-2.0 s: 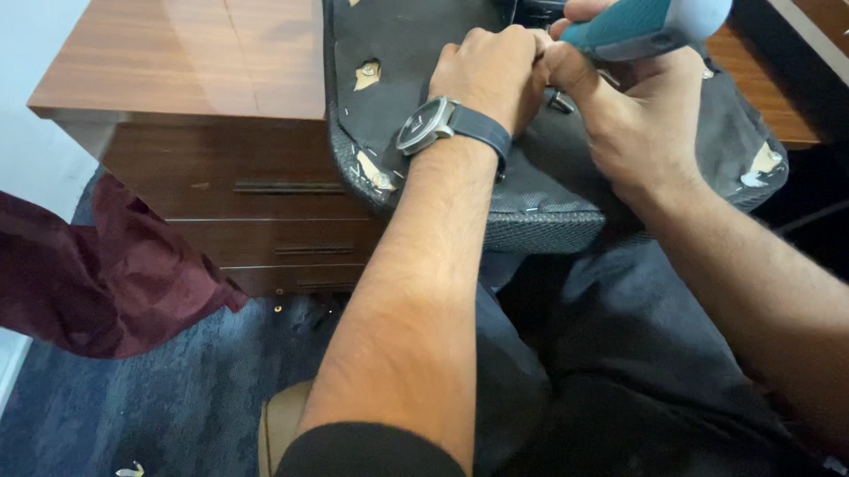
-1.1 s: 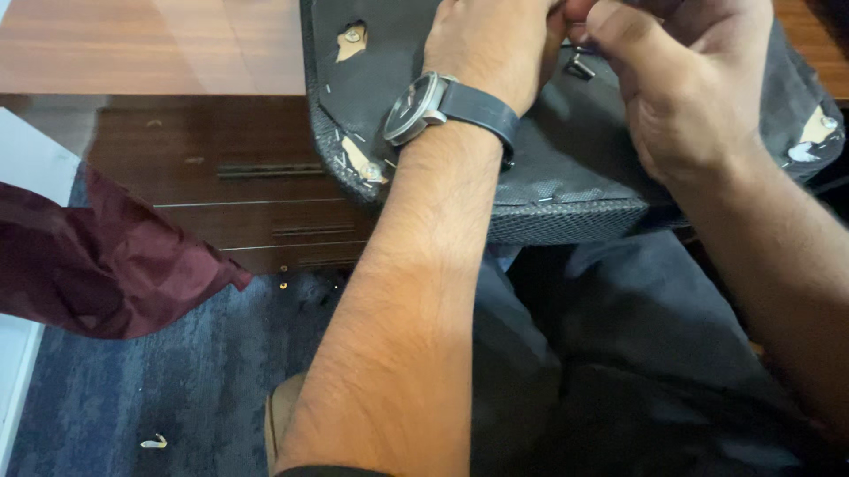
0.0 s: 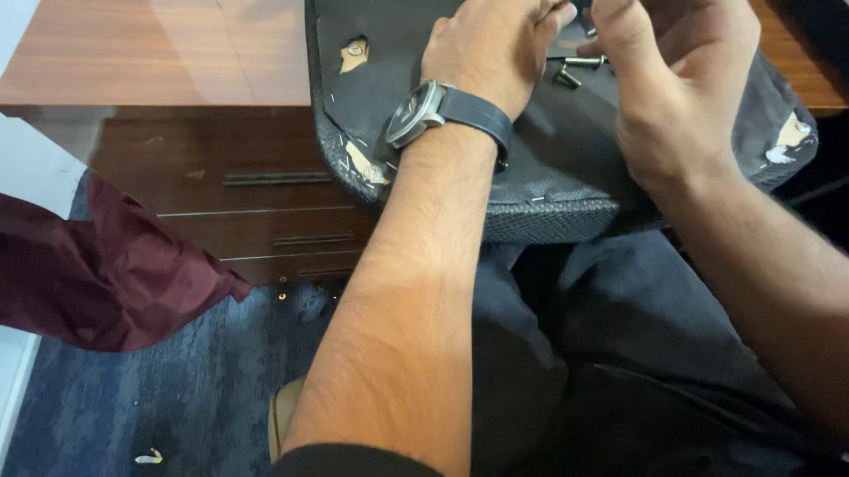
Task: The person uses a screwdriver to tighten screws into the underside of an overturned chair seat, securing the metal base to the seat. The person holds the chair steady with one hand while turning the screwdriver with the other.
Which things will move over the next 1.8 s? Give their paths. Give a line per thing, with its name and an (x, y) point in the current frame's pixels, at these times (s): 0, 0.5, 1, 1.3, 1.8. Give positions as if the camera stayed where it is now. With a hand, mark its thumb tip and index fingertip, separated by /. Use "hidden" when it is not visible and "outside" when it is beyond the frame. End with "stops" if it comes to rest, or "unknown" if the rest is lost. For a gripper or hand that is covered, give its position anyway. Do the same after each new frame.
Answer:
left hand: (568, 7)/(556, 6) (537, 30)/(543, 7) (573, 1)/outside (566, 3)/outside (539, 11)/(517, 31)
right hand: (611, 19)/outside (556, 28)/(572, 36) outside/(624, 3) outside (625, 22)/(613, 30)

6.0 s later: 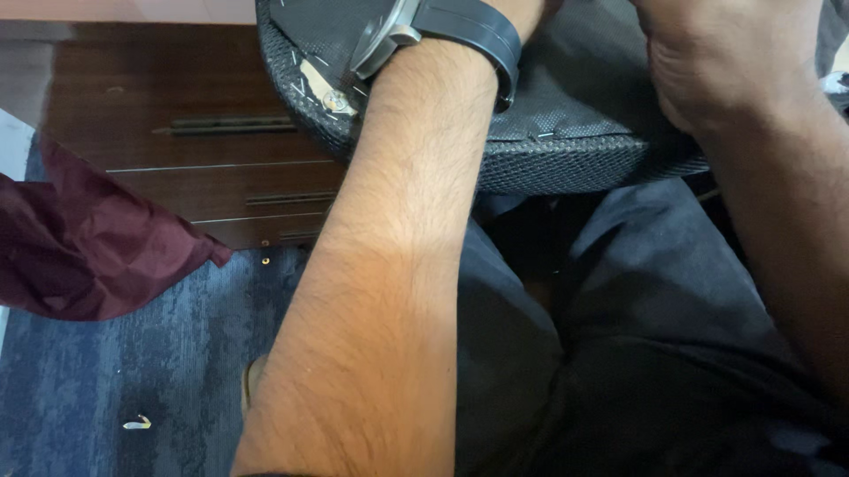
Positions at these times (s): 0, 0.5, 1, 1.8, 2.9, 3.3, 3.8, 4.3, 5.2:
right hand: (672, 19)/(660, 18) outside outside outside outside outside outside (558, 15)/outside outside

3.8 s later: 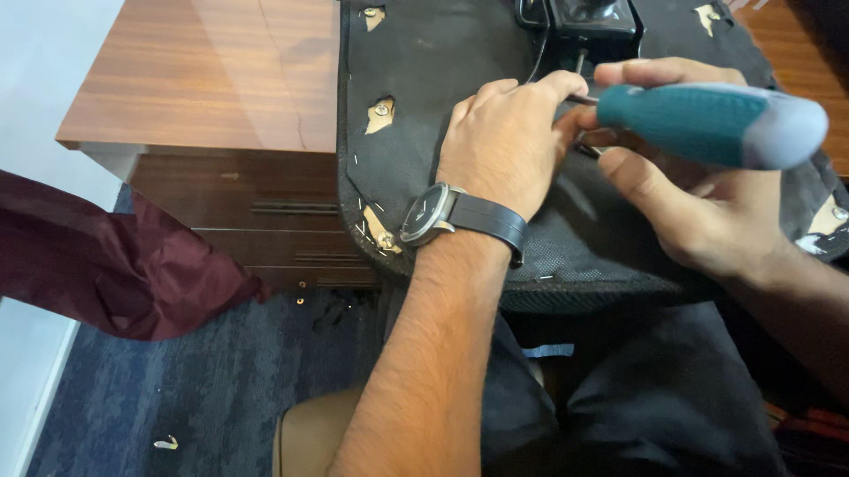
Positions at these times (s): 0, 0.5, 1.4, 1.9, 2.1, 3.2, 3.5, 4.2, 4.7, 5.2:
teal and grey screwdriver: (683, 121) (594, 179) (654, 153) (618, 167) (600, 171) (594, 178) (598, 186) (591, 194) (611, 183) (626, 177)
left hand: (577, 122)/(576, 89) (560, 136)/(566, 105) (561, 119)/(571, 103) (559, 124)/(578, 107) (561, 130)/(569, 115) (563, 123)/(569, 111) (558, 133)/(577, 107) (562, 133)/(572, 108) (562, 127)/(581, 116) (560, 114)/(581, 97)
right hand: (608, 155)/(630, 70) (577, 186)/(570, 123) (574, 167)/(614, 103) (577, 180)/(587, 105) (571, 175)/(569, 106) (582, 190)/(578, 122) (580, 212)/(584, 107) (574, 206)/(572, 128) (572, 195)/(580, 120) (574, 182)/(594, 118)

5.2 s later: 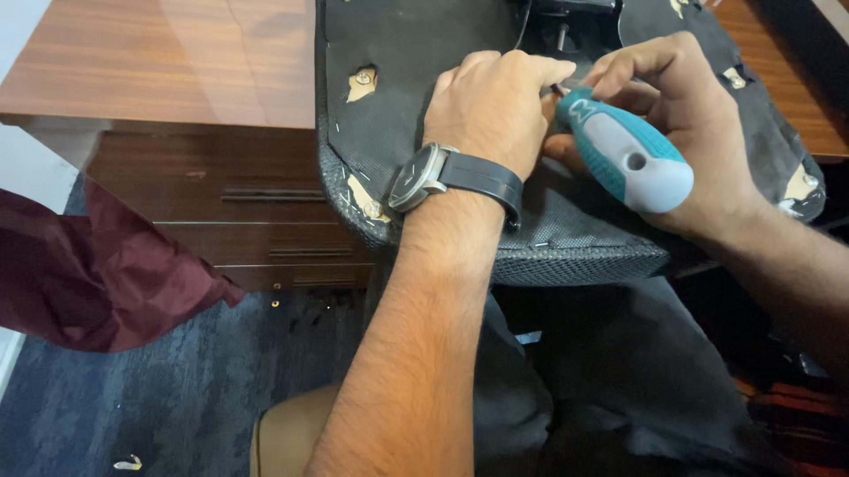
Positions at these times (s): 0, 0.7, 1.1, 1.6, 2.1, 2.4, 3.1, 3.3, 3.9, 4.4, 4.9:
teal and grey screwdriver: (617, 146) (623, 150) (626, 141) (632, 127) (614, 157) (625, 139) (656, 97) (629, 127) (572, 19) (616, 10) (666, 12)
left hand: (546, 91)/(566, 73) (558, 95)/(576, 73) (556, 81)/(580, 64) (551, 83)/(557, 74) (554, 92)/(558, 75) (537, 79)/(557, 43) (556, 84)/(558, 46) (552, 90)/(564, 65) (527, 82)/(551, 50) (562, 63)/(559, 61) (599, 54)/(582, 38)
right hand: (564, 153)/(584, 85) (574, 158)/(585, 102) (580, 157)/(585, 95) (571, 145)/(582, 84) (572, 168)/(569, 102) (577, 155)/(588, 97) (588, 121)/(598, 69) (572, 145)/(585, 88) (536, 84)/(550, 27) (574, 73)/(563, 34) (635, 33)/(617, 25)

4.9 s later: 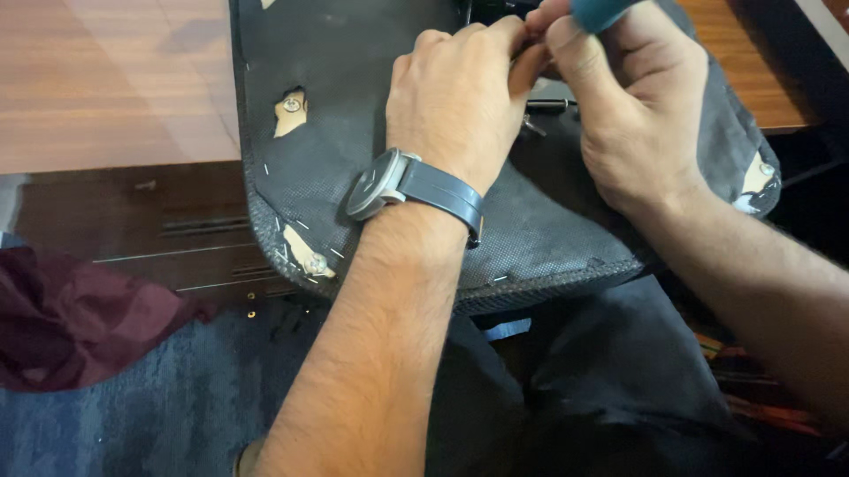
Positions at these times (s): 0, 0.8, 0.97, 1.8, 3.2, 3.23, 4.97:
teal and grey screwdriver: (600, 11) (583, 34) (583, 35) (623, 55) (679, 26) (679, 26) (659, 23)
left hand: (542, 52)/(524, 36) (512, 41)/(509, 23) (510, 46)/(503, 31) unknown
right hand: (571, 33)/(552, 25) (538, 77)/(543, 35) (533, 78)/(556, 27) (536, 70)/(550, 70) (609, 10)/(602, 21) (613, 7)/(607, 22) (700, 4)/(640, 26)

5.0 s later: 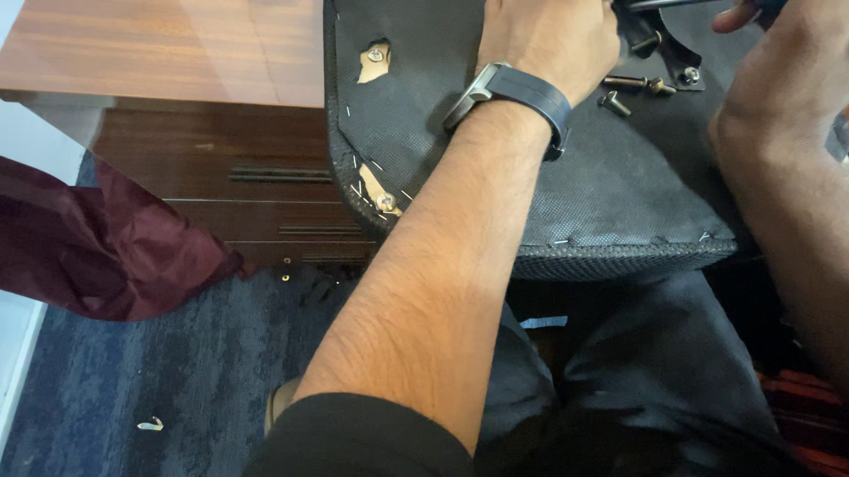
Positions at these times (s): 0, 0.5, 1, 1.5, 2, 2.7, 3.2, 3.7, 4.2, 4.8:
teal and grey screwdriver: (749, 5) (729, 6) (723, 11) (723, 4) outside (746, 4) (742, 3) (777, 13) outside (797, 15)
left hand: (607, 1)/(597, 4) (580, 16)/outside (594, 48)/(583, 5) (572, 34)/(572, 6) unknown
right hand: outside/(728, 9) outside/(717, 22) outside/(709, 18) outside/(709, 14) outside/(724, 5) outside/(727, 7) outside (707, 4)/outside (710, 1)/(699, 9) outside

